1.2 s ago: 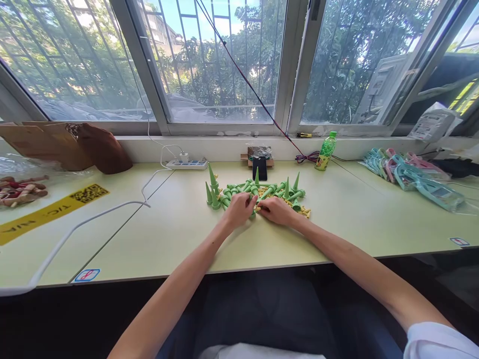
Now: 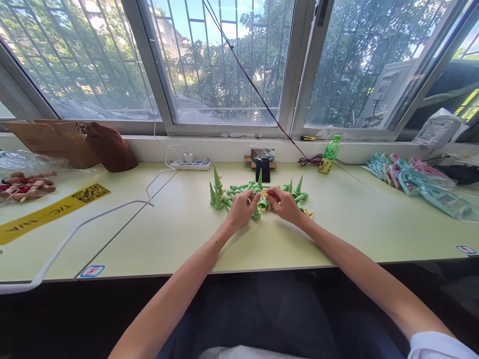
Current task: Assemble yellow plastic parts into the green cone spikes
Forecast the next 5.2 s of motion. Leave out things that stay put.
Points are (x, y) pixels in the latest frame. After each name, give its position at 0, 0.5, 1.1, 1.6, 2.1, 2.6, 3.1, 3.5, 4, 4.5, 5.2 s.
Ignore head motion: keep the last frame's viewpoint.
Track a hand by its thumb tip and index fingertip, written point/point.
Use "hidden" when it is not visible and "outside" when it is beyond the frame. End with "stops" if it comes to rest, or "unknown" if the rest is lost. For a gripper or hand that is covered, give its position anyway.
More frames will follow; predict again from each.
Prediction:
green cone spike: (256, 212) (256, 212) (256, 212) (259, 207) (246, 193) (247, 194) (249, 195) stops
small yellow plastic part: (264, 194) (266, 193) (265, 193) (265, 194) (265, 197) (263, 199) (261, 201) stops
left hand: (261, 194)/(257, 203) (250, 188)/(249, 193) (262, 193)/(256, 204) (265, 208)/(261, 210) (255, 190)/(253, 198) (256, 191)/(254, 197) (259, 191)/(256, 199) stops
right hand: (266, 196)/(266, 196) (267, 196)/(267, 196) (267, 195)/(266, 195) (267, 196)/(266, 194) (265, 199)/(267, 199) (264, 202)/(264, 201) (262, 204)/(261, 202) (262, 204)/(262, 203) (261, 203)/(262, 207) (263, 201)/(271, 212) (262, 205)/(274, 213)

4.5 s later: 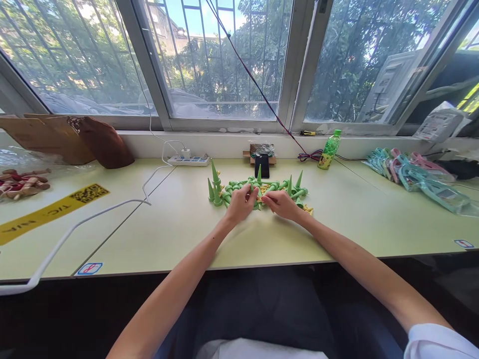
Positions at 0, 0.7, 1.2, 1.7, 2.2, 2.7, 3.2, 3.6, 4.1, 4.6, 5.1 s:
right hand: (262, 197)/(270, 208) (261, 201)/(273, 209) (259, 204)/(261, 203) (259, 205)/(261, 202) (260, 204)/(261, 203) (259, 204)/(262, 206) (260, 205)/(262, 206) (261, 201)/(271, 211) (260, 204)/(271, 209) (260, 204)/(264, 204) (262, 202)/(271, 209)

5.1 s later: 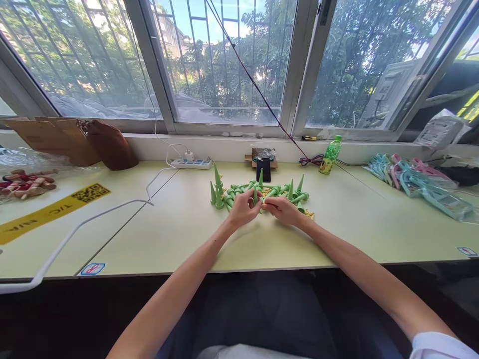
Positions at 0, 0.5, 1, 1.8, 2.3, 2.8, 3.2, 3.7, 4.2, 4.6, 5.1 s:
right hand: (263, 205)/(272, 212) (262, 205)/(263, 205) (264, 205)/(268, 210) (261, 206)/(265, 208) (261, 206)/(265, 209) (263, 203)/(267, 208) (264, 203)/(269, 209) (264, 204)/(268, 210) (260, 206)/(262, 207) (261, 206)/(261, 211) (261, 207)/(262, 213)

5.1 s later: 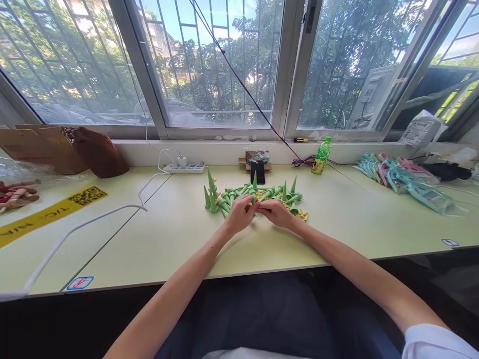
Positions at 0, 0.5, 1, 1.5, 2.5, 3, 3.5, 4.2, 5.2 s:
green cone spike: (253, 203) (253, 203) (255, 205) (266, 195) (222, 191) (223, 191) (227, 194) (228, 196) hidden
small yellow plastic part: (257, 203) (258, 203) (260, 203) (264, 190) (221, 184) (218, 184) hidden hidden hidden
left hand: (258, 203)/(252, 211) (258, 202)/(252, 211) (262, 202)/(264, 202) (269, 214)/(271, 213) (266, 227)/(280, 222) (269, 227)/(278, 224) (269, 227)/(278, 225) (270, 228)/(279, 226) (269, 231)/(271, 236)
right hand: (256, 210)/(257, 216) (256, 209)/(257, 215) (258, 208)/(263, 213) (262, 192)/(263, 194) (221, 184)/(222, 188) (223, 185)/(221, 188) (225, 186)/(223, 190) (225, 185)/(225, 184) (227, 201)/(224, 202)

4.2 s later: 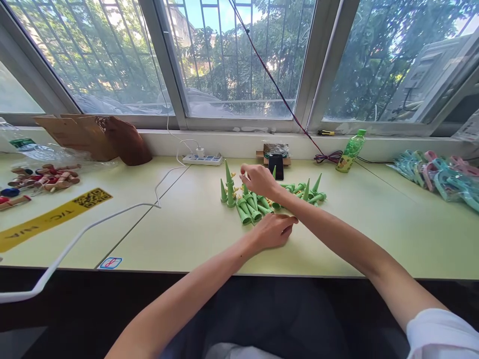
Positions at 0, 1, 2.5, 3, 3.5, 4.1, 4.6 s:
left hand: (288, 226)/(297, 225) (286, 229)/(289, 234) (218, 175)/(213, 168) (213, 174)/(223, 181) unknown
right hand: (242, 178)/(242, 177) (243, 194)/(240, 195) (287, 200)/(284, 199) (287, 198)/(283, 197) (288, 196)/(286, 197) (292, 193)/(290, 195) (292, 194)/(289, 195)

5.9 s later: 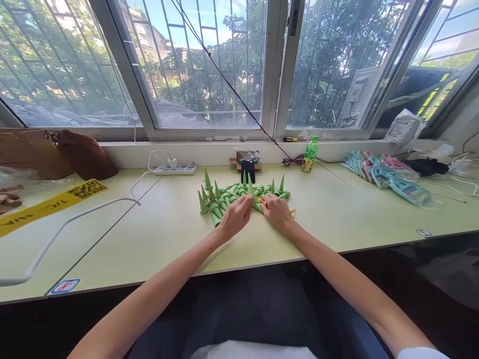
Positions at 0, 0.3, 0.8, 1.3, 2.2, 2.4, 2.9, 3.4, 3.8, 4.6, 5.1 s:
small yellow plastic part: (260, 200) (261, 201) (260, 197) (257, 194) (253, 191) (253, 191) (253, 192) hidden hidden (253, 192) (252, 192)
left hand: (251, 203)/(256, 199) (252, 197)/(259, 190) (252, 199)/(257, 192) (257, 195)/(257, 191) (254, 193)/(243, 185) (254, 194)/(246, 185) (254, 193)/(251, 187) stops
right hand: (263, 203)/(264, 203) (264, 203)/(264, 203) (261, 193)/(258, 191) (262, 184)/(257, 178) (253, 189)/(252, 189) (253, 190)/(251, 191) (253, 191)/(252, 194) (254, 189)/(252, 193) (254, 189)/(251, 192) (253, 191)/(251, 195) (255, 189)/(258, 200)

